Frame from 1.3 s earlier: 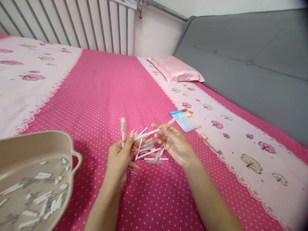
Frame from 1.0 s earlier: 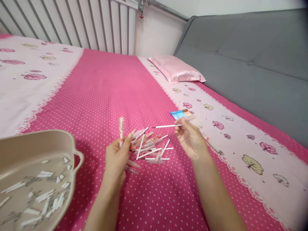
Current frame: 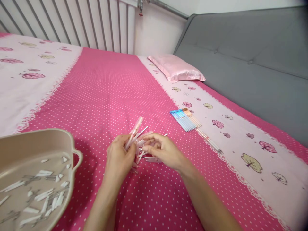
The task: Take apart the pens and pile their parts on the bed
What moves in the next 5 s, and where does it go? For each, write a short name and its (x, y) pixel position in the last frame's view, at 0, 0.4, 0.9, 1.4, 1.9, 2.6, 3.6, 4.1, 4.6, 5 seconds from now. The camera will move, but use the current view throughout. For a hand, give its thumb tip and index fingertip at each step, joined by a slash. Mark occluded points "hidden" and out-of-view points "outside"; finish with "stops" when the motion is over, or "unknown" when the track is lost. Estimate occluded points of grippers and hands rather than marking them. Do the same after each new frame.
pink pen: (133, 133) (152, 135) (158, 131) (158, 131) (158, 131) (158, 131) (158, 131) (162, 128) (160, 130) (179, 123)
left hand: (137, 142)/(138, 137) (141, 144)/(142, 133) (143, 142)/(144, 140) (138, 134)/(139, 146) (139, 136)/(141, 149) (138, 136)/(140, 147) (139, 135)/(140, 145) (140, 135)/(141, 145) (140, 136)/(141, 148) (134, 138)/(133, 139)
right hand: (142, 149)/(141, 142) (152, 133)/(153, 135) (156, 129)/(157, 135) (157, 130)/(156, 130) (158, 129)/(157, 130) (159, 129)/(158, 130) (158, 129)/(158, 129) (164, 125)/(163, 127) (162, 125)/(161, 126) (175, 119)/(174, 122)

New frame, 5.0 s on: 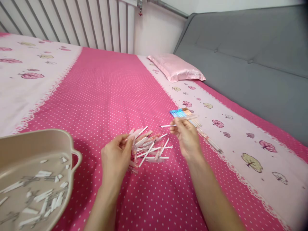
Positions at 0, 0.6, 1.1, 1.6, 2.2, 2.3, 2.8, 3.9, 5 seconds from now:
pink pen: (209, 141) (209, 141) (209, 141) (209, 141) (161, 132) (158, 133) (154, 132) (159, 128) (158, 129)
pink pen: (211, 141) (211, 141) (211, 141) (211, 141) (165, 134) (162, 134) (163, 142) (176, 140) (177, 139)
left hand: (133, 138)/(132, 139) (135, 143)/(133, 137) (135, 142)/(130, 138) (135, 142)/(129, 138) (157, 146)/(156, 146) (156, 146)/(155, 149) (148, 142)/(147, 140) (146, 136)/(145, 142) (140, 136)/(142, 153)
right hand: (175, 119)/(174, 122) (161, 131)/(163, 130) (183, 127)/(190, 121) (200, 134)/(201, 132) (160, 126)/(158, 126) (159, 127)/(156, 127) (154, 130)/(156, 136) (159, 128)/(156, 127) (162, 127)/(160, 125)

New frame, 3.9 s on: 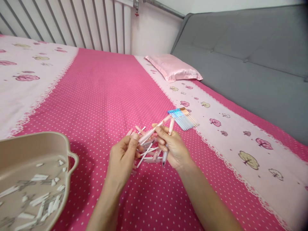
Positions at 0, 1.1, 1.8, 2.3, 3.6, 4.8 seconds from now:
pink pen: (168, 141) (168, 141) (168, 141) (157, 146) (155, 132) (157, 130)
left hand: (142, 137)/(143, 143) (137, 137)/(140, 154) (132, 137)/(133, 157) (132, 140)/(128, 141) (147, 145)/(146, 140) (143, 142)/(140, 138)
right hand: (156, 128)/(153, 128) (159, 128)/(157, 125) (163, 123)/(163, 126) (146, 136)/(146, 138) (156, 127)/(154, 131) (157, 129)/(158, 127)

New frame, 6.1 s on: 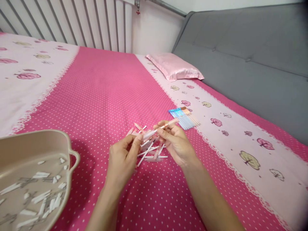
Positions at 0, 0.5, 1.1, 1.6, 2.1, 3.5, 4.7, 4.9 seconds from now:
pink pen: (158, 129) (156, 131) (158, 126) (172, 123) (158, 131) hidden hidden hidden
bunch of blue pens: hidden hidden hidden hidden hidden (180, 118) (178, 114) (164, 111)
left hand: (141, 137)/(142, 147) (147, 140)/(140, 134) (132, 133)/(134, 147) (130, 135)/(129, 137) (131, 139)/(133, 132) (137, 139)/(132, 135) (142, 136)/(137, 133) (155, 138)/(141, 128)
right hand: (158, 130)/(160, 125) (157, 130)/(159, 125) (168, 122)/(167, 121) (171, 119)/(170, 121) (151, 138)/(149, 137) (177, 126)/(186, 120) (180, 119)/(180, 114) (173, 121)/(172, 113)

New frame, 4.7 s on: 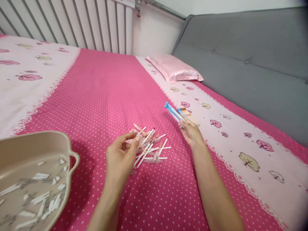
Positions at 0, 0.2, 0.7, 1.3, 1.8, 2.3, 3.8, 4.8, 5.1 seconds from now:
bunch of blue pens: (177, 116) (163, 112) (112, 147) (158, 170) (160, 175) (158, 174) (120, 148) (116, 149) (118, 148)
left hand: (141, 137)/(136, 134) (154, 139)/(141, 129) (130, 134)/(130, 136) (168, 161)/(173, 160) (172, 164)/(179, 164) (171, 160)/(174, 159) (136, 135)/(134, 130) (136, 134)/(128, 140) (140, 137)/(133, 131)
right hand: (179, 120)/(179, 115) (173, 123)/(171, 115) (129, 180)/(122, 147) (155, 136)/(149, 130) (160, 127)/(153, 133) (162, 124)/(161, 130) (151, 147)/(144, 149) (148, 143)/(143, 140) (154, 140)/(148, 135)

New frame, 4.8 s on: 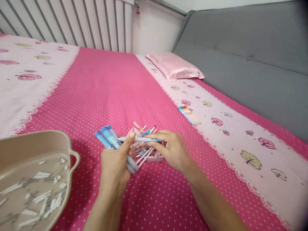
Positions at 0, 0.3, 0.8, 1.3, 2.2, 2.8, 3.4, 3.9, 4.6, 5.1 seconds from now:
bunch of blue pens: (116, 148) (118, 147) (118, 145) (110, 144) (118, 145) (138, 156) (121, 150) (111, 145) (106, 145) (114, 143)
light blue pen with teal end: (141, 139) (146, 135) (149, 136) (137, 136) (155, 134) (153, 145) (148, 161) stops
pale blue pen with dark blue end: hidden hidden hidden hidden hidden (145, 146) (150, 131) (141, 141) (143, 135) (147, 136)
left hand: (136, 133)/(128, 139) (140, 136)/(133, 130) (137, 134)/(134, 144) (128, 131)/(126, 146) (135, 138)/(129, 133) (155, 153)/(152, 159) (137, 137)/(137, 135) (132, 134)/(128, 128) (128, 131)/(124, 137) (132, 133)/(130, 141)
right hand: (149, 142)/(143, 138) (154, 138)/(149, 134) (157, 137)/(152, 132) (166, 127)/(163, 126) (155, 138)/(148, 129) (144, 144)/(145, 145) (166, 127)/(166, 126) (148, 143)/(144, 152) (152, 137)/(146, 134) (156, 136)/(150, 134)

